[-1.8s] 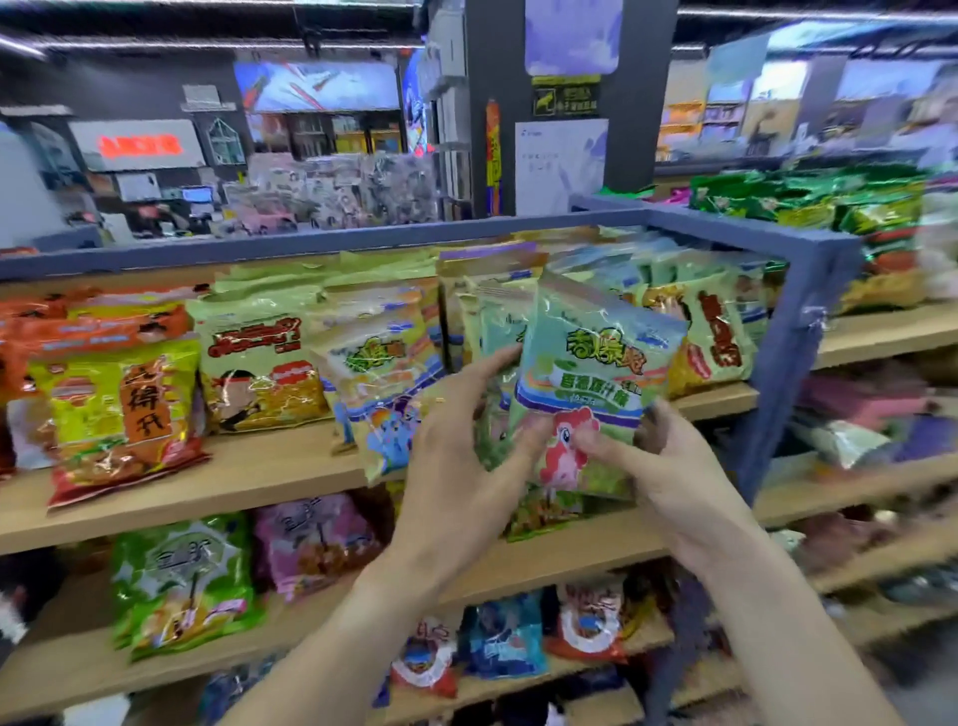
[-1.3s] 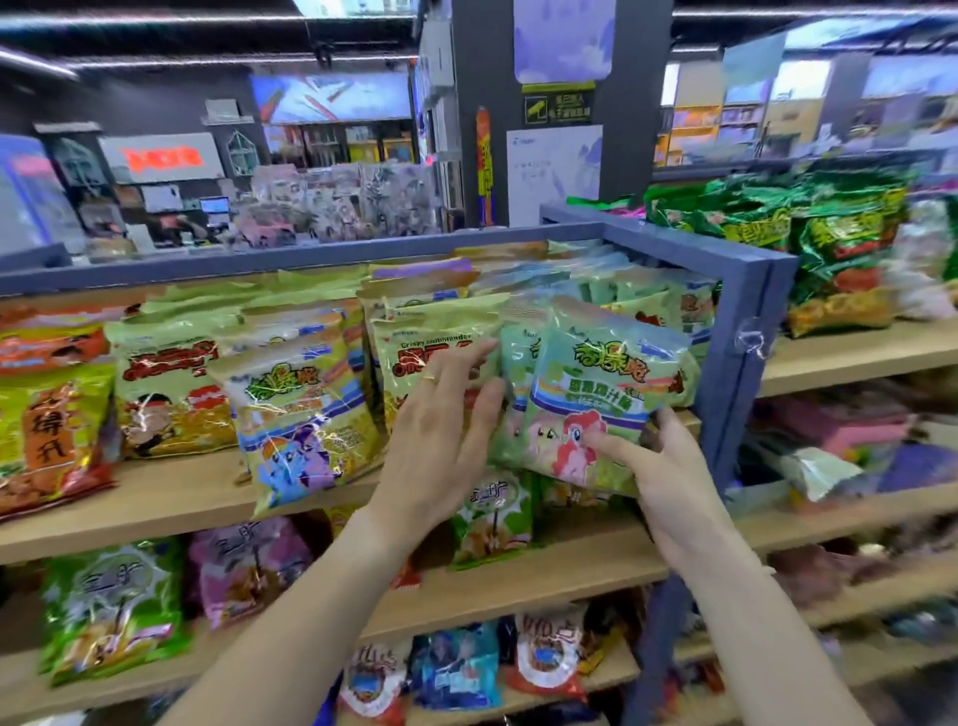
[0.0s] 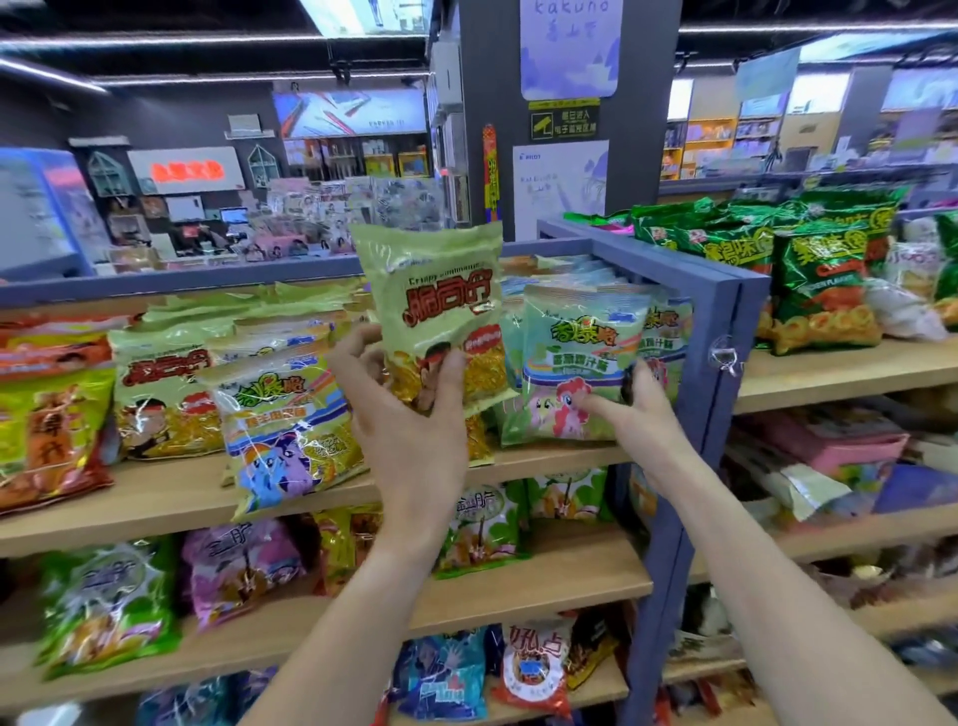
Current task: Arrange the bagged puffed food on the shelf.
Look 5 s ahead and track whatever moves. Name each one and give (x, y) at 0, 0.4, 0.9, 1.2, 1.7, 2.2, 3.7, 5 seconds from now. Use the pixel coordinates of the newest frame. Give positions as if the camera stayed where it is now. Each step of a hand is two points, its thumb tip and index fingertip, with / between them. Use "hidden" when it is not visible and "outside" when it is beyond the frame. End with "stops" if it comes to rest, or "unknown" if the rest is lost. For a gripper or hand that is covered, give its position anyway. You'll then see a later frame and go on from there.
teal pony snack bags: (576, 367) (610, 364) (615, 358) (624, 358) (616, 352) stops
light green Crispy Commander bag: (439, 317) (507, 386) (501, 393) (495, 400) (477, 415) (452, 431) (308, 471) (421, 425)
pair of light green Crispy Commander bags: (388, 391) (388, 391) (388, 391) (388, 391) (388, 391) (388, 391) (383, 394) (571, 406)
left hand: (459, 354)/(385, 331) (517, 419)/(469, 397) (510, 419)/(452, 397) (506, 433)/(443, 409) (478, 450)/(415, 427) (434, 460)/(369, 435) (257, 500)/(215, 466) (387, 441)/(363, 404)
right hand: (569, 388)/(625, 348) (619, 393)/(638, 351) (600, 411)/(634, 364) (614, 416)/(644, 372) (555, 448)/(553, 410) (546, 446)/(553, 412) (392, 424)/(440, 377) (547, 430)/(616, 373)

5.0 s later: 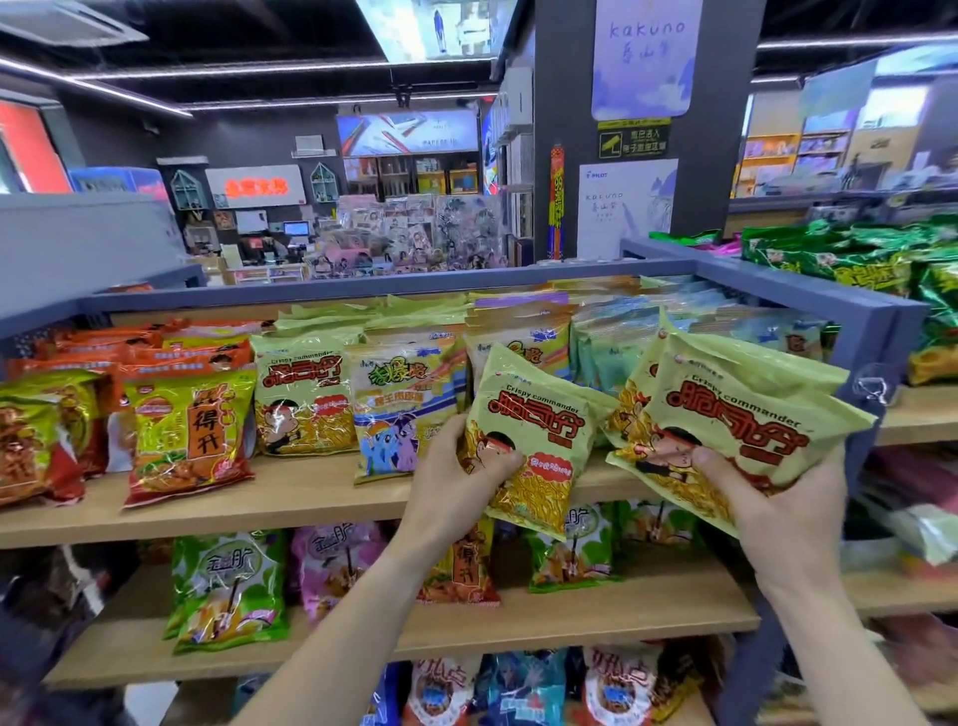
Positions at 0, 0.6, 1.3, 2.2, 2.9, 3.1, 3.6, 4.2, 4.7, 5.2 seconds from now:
light green Crispy Commander bag: (531, 439) (527, 436) (377, 406) (315, 350) stops
pair of light green Crispy Commander bags: (729, 430) (765, 467) (448, 422) (287, 422) (310, 425) (299, 423) stops
yellow and red snack bag: (187, 434) (187, 434) (187, 434) (187, 434) (187, 434) (187, 434) (193, 429) (138, 442) (139, 450) (104, 473)
left hand: (521, 452)/(494, 416) (520, 458)/(492, 417) (411, 451)/(364, 401) (274, 438)/(223, 392) (304, 461)/(266, 392) (299, 462)/(261, 393) (189, 463)/(162, 419) (125, 489)/(79, 455) (124, 496)/(85, 459) (84, 523)/(29, 481)
right hand: (694, 452)/(767, 398) (749, 492)/(764, 439) (433, 451)/(468, 391) (306, 441)/(347, 382) (388, 465)/(405, 431) (326, 485)/(354, 435) (287, 483)/(322, 444) (268, 486)/(311, 447) (265, 497)/(304, 462) (147, 517)/(178, 472)

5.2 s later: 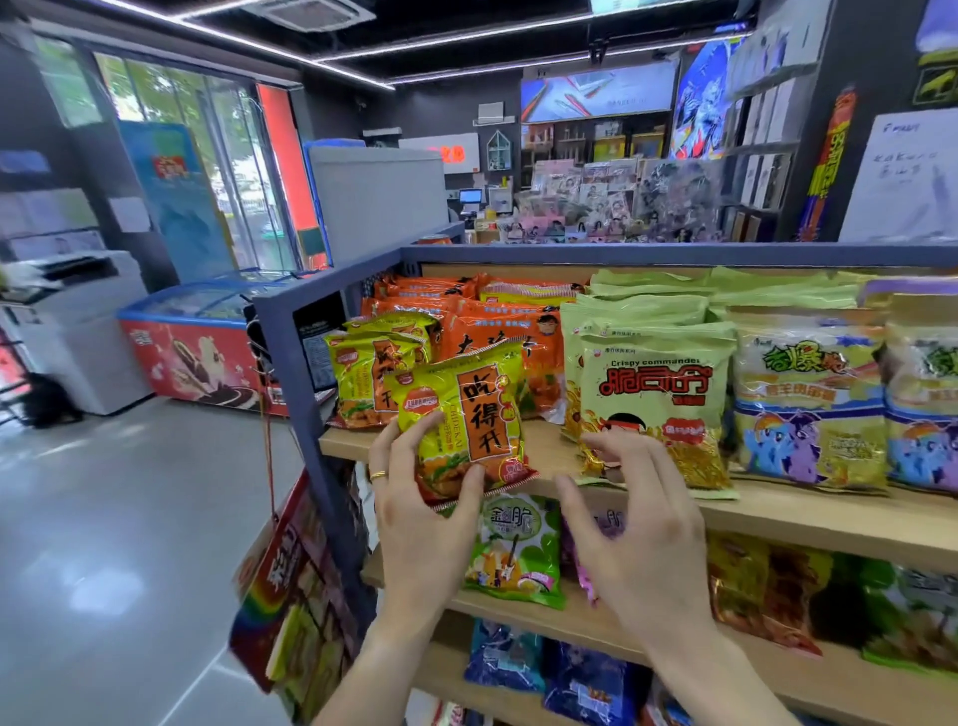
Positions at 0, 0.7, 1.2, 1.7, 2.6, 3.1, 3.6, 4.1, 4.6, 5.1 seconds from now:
yellow and red snack bag: (464, 419) (397, 399) (383, 393) (380, 413) (616, 459) (671, 457) (676, 454) (669, 446) (650, 435) (564, 392)
bunch of yellow and red snack bags: (374, 374) (374, 374) (374, 374) (365, 344) (550, 387) (587, 382) (590, 382) (587, 380) (573, 377) (493, 340)
orange snack bag: (516, 347) (516, 347) (516, 347) (516, 347) (488, 356) (490, 363) (401, 360) (405, 371) (391, 369) (385, 371)
left hand: (480, 469)/(448, 420) (383, 433)/(320, 390) (345, 405)/(315, 383) (336, 422)/(324, 384) (478, 352)/(431, 327) (487, 365)/(428, 328) (397, 359)/(347, 323) (440, 400)/(399, 350) (431, 392)/(404, 358) (512, 446)/(468, 321)
right hand: (560, 482)/(583, 440) (402, 420)/(429, 385) (342, 409)/(392, 359) (331, 427)/(385, 373) (571, 480)/(591, 416) (651, 464)/(657, 404) (656, 460)/(655, 405) (651, 454)/(648, 397) (615, 465)/(642, 403) (528, 404)/(555, 374)

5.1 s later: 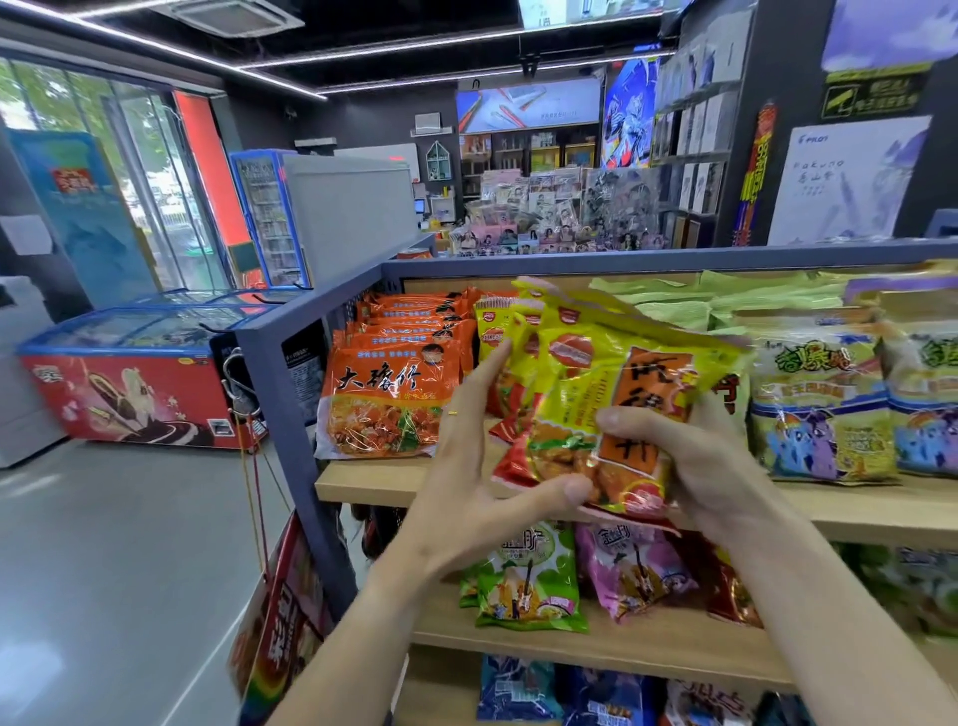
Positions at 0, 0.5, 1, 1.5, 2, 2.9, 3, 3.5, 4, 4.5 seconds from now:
yellow and red snack bag: (614, 412) (527, 409) stops
bunch of yellow and red snack bags: (519, 359) (519, 342) stops
bright green snack bags: (527, 576) (527, 576) (527, 576) (527, 576) (527, 576) (527, 576) (527, 576) (527, 576) (512, 556) (482, 558)
pink snack bags: (635, 569) (635, 569) (635, 569) (635, 569) (635, 569) (635, 569) (635, 569) (635, 569) (615, 558) (595, 553)
left hand: (585, 479)/(509, 342) (517, 441)/(459, 361) (484, 423)/(438, 370) (432, 440)/(418, 395) (545, 475)/(530, 411) (560, 493)/(532, 435) (550, 516)/(522, 459) (534, 628)/(485, 576) (529, 607)/(471, 573) (492, 608)/(450, 575)
right hand: (592, 430)/(603, 393) (498, 425)/(555, 348) (520, 403)/(580, 320) (552, 401)/(531, 355) (596, 441)/(592, 392) (702, 517)/(730, 462) (724, 537)/(748, 491) (637, 633)/(656, 600) (599, 608)/(650, 591) (591, 583)/(628, 559)

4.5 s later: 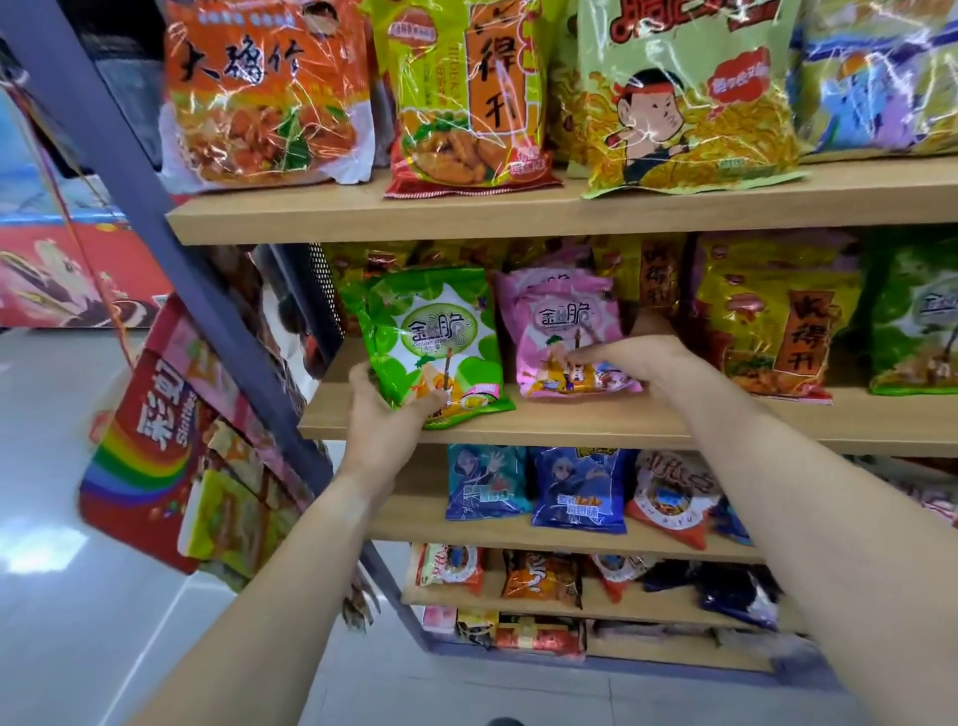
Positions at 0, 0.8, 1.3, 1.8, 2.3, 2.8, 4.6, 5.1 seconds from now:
bright green snack bags: (431, 344) (441, 391) (501, 429) (600, 453) (883, 450) outside outside outside
pink snack bags: (566, 332) (610, 379) (672, 419) (789, 477) outside outside outside outside
small yellow snack bag: (775, 326) (775, 326) (775, 326) (775, 326) (775, 326) (775, 326) (775, 326) (712, 322)
left hand: (445, 395)/(393, 365) (454, 424)/(426, 412) (500, 463)/(479, 445) (615, 493)/(580, 462) outside/(910, 486) outside outside unknown
right hand: (560, 358)/(604, 341) (613, 393)/(626, 376) (667, 429)/(661, 427) (810, 489)/(752, 469) outside outside outside unknown

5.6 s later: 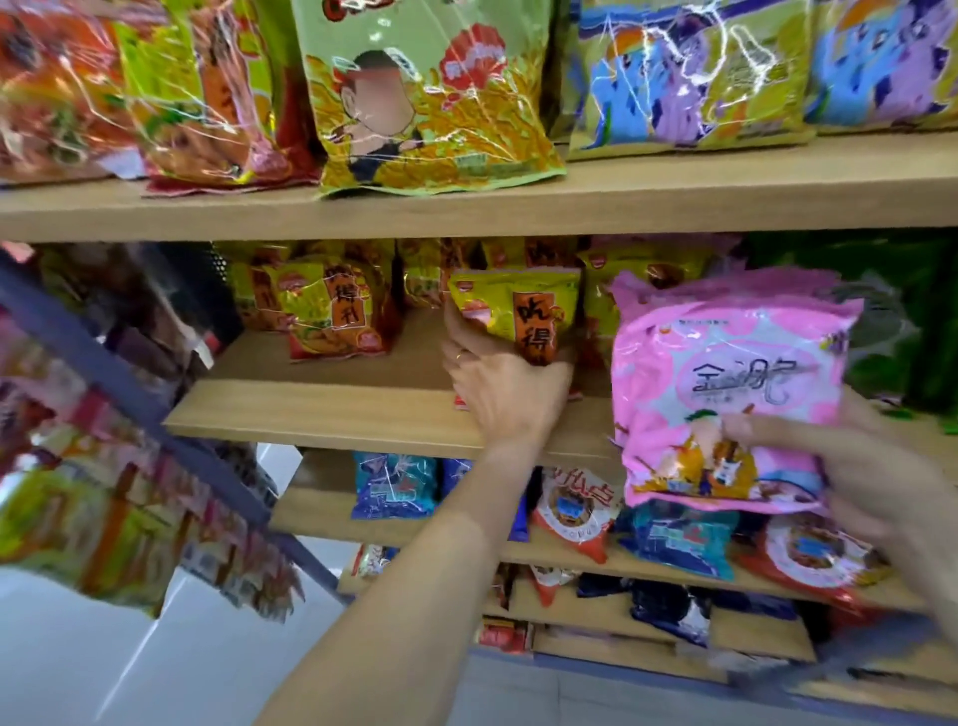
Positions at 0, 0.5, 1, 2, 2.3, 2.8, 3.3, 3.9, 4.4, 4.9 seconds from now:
pink snack bags: (729, 392) (651, 372) (539, 353) (669, 333) (680, 332) (688, 328) stops
small yellow snack bag: (513, 322) (429, 289) (424, 290) (427, 306) stops
small yellow snack bag: (332, 307) (332, 307) (332, 307) (332, 307) (332, 307) (332, 307) (332, 307) (332, 307) (296, 305) (259, 306)
left hand: (571, 347)/(448, 319) (452, 290)/(370, 260) (421, 365)/(426, 318) (636, 383)/(604, 316) (635, 396)/(607, 326) (487, 346)/(484, 306) (401, 258)/(385, 160) (317, 383)/(292, 330) (255, 369)/(246, 324) (242, 373)/(231, 314)
right hand: (722, 456)/(701, 389) (642, 420)/(637, 375) (519, 382)/(556, 373) (681, 389)/(747, 379) (717, 406)/(759, 396) (553, 344)/(569, 298) (454, 227)/(459, 136) (444, 421)/(446, 362) (450, 376)/(482, 345) (449, 395)/(480, 357)

